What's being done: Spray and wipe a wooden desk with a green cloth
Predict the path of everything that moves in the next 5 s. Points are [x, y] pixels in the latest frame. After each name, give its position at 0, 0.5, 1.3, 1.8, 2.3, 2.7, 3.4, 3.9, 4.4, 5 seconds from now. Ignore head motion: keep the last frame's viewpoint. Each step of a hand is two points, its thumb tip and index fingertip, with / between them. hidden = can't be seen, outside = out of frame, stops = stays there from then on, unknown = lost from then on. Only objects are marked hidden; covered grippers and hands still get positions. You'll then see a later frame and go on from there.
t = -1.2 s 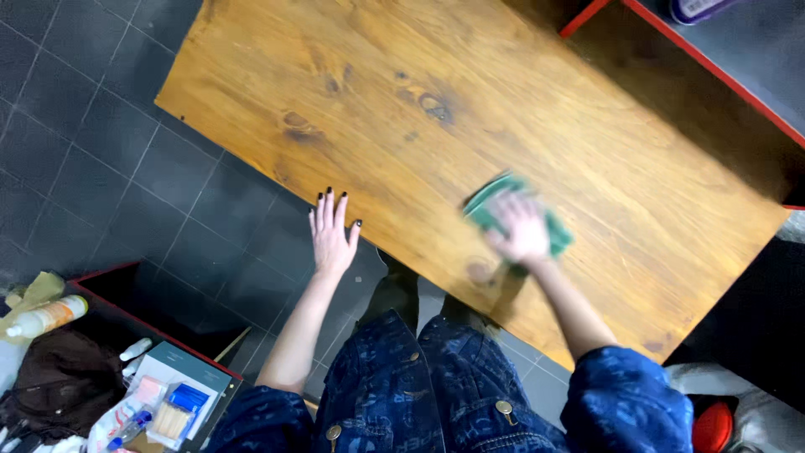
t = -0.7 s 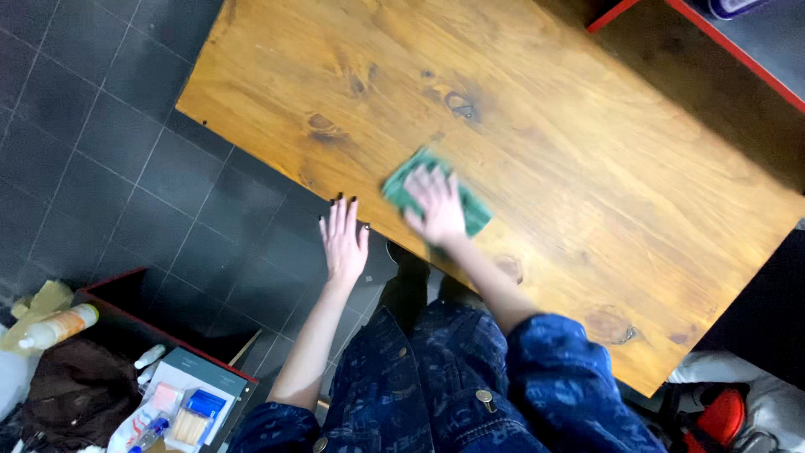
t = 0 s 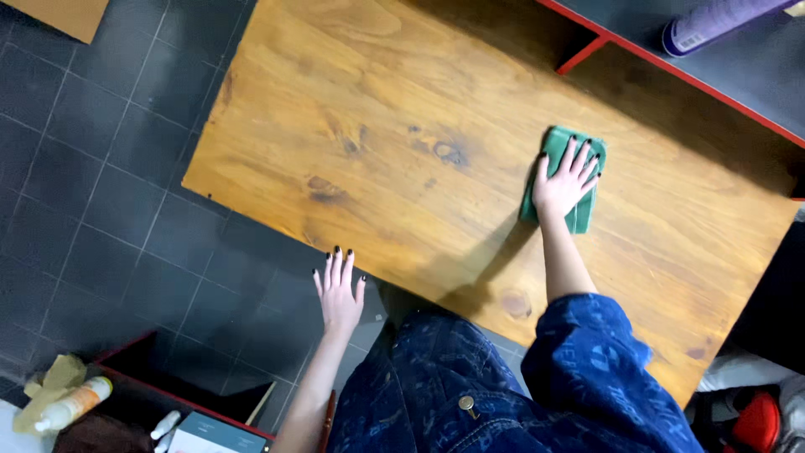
folded green cloth: [565, 179] [381, 150] [361, 101] [312, 92] [233, 170] [350, 248] [441, 294] [606, 371] [576, 331] [657, 401]
left hand: [363, 279]/[352, 253] [282, 237]/[254, 216] [265, 225]/[240, 220] [292, 251]/[277, 240] [289, 295]/[284, 280] [314, 332]/[311, 316] [358, 415]/[357, 401] [448, 404]/[449, 390] [460, 434]/[461, 419] [471, 428]/[473, 412]
right hand: [543, 157]/[572, 138] [348, 168]/[350, 134] [334, 112]/[333, 78] [293, 121]/[276, 85] [208, 201]/[187, 168] [328, 271]/[309, 248] [415, 310]/[402, 288] [572, 382]/[569, 358] [537, 348]/[544, 311] [627, 408]/[621, 386]

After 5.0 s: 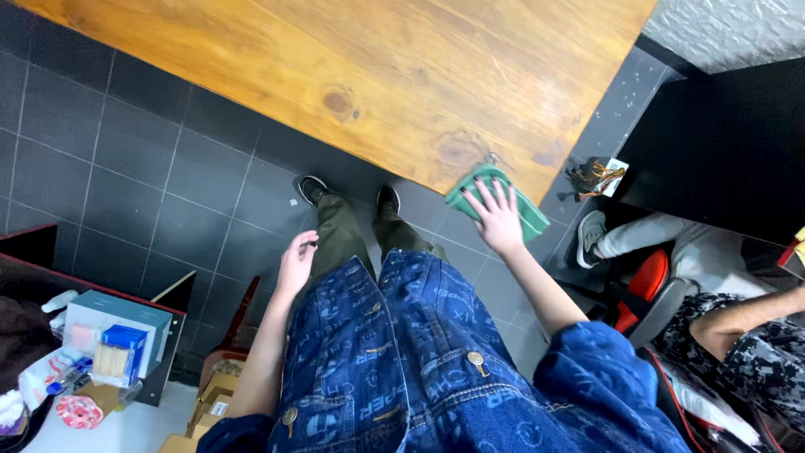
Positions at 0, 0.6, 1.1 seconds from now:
folded green cloth: [497, 204] [443, 206] [325, 184]
left hand: [311, 245]/[314, 231] [380, 221]/[375, 195] [296, 195]/[291, 165]
right hand: [471, 217]/[462, 191] [452, 178]/[455, 164] [348, 148]/[347, 149]

